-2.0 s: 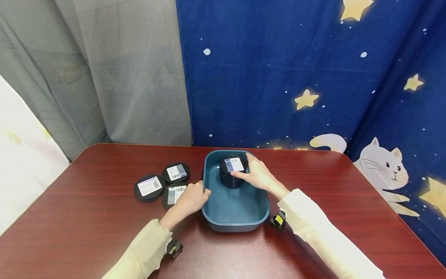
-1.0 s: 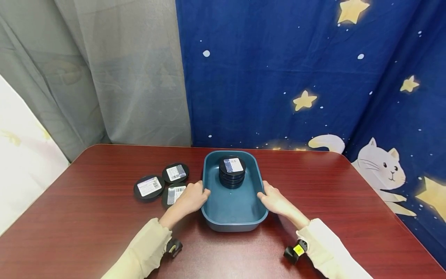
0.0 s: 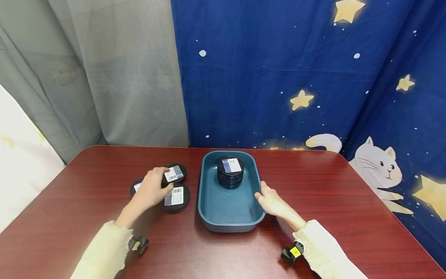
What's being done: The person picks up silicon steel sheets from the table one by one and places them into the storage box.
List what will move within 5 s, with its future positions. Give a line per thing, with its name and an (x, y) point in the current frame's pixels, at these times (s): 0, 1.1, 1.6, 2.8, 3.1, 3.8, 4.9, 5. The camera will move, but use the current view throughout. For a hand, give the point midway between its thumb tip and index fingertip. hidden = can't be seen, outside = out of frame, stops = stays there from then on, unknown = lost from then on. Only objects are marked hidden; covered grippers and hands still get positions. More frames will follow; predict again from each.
black round silicon steel sheet with label: (137, 188) (150, 187) (148, 188) (149, 178) (156, 176) (172, 178) (202, 183) (205, 184)
left hand: (165, 178) (142, 190) (140, 193) (143, 180) (150, 178) (167, 179) (199, 184) (202, 185)

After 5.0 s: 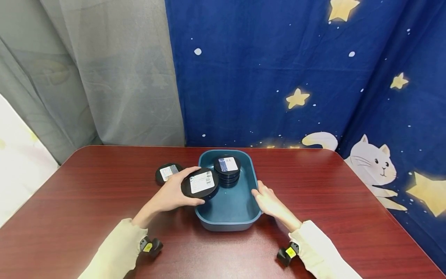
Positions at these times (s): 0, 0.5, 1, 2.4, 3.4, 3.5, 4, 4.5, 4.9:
black round silicon steel sheet with label: (201, 183) (218, 189) (226, 193) (232, 205) (230, 208) stops
left hand: (198, 184) (215, 189) (222, 194) (226, 206) (224, 206) (226, 204) (206, 178) (179, 182) (165, 196)

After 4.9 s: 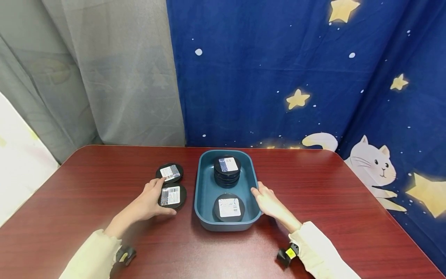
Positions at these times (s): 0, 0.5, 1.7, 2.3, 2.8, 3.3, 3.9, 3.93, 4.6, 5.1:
black round silicon steel sheet with label: (171, 197) (171, 197) (173, 198) (170, 194) (172, 184) (175, 179) (185, 182) (186, 182) (196, 185) (207, 187)
left hand: (165, 195) (161, 205) (165, 201) (163, 195) (166, 185) (170, 179) (180, 183) (181, 183) (192, 185) (202, 188)

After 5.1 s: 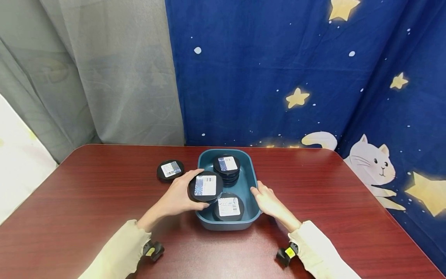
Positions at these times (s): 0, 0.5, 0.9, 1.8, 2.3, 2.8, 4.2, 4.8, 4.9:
black round silicon steel sheet with label: (206, 187) (215, 188) (222, 189) (228, 196) (230, 200) stops
left hand: (202, 187) (212, 189) (218, 190) (224, 197) (225, 201) (226, 203) (225, 204) (218, 188) (214, 184)

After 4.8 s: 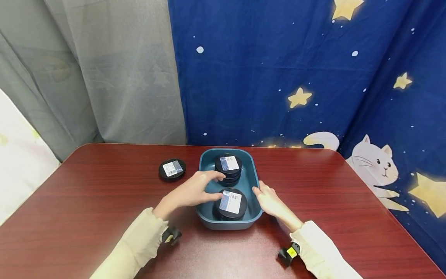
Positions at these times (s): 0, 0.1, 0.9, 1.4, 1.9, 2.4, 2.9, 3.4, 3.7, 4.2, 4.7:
left hand: (219, 187) (216, 183) (183, 165) (171, 166) (167, 168) (167, 172) (167, 171) (167, 175) (166, 176) (166, 168) (168, 164)

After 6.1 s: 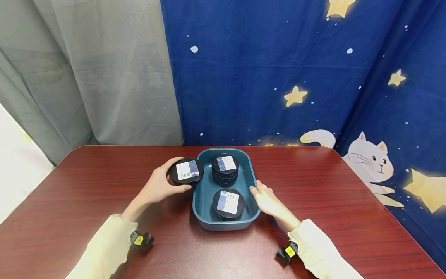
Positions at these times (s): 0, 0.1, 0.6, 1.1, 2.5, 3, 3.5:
black round silicon steel sheet with label: (187, 170) (189, 172) (202, 180) (215, 190) (223, 197) (227, 199) hidden
left hand: (182, 172) (185, 174) (198, 182) (210, 190) (218, 198) (222, 199) unknown

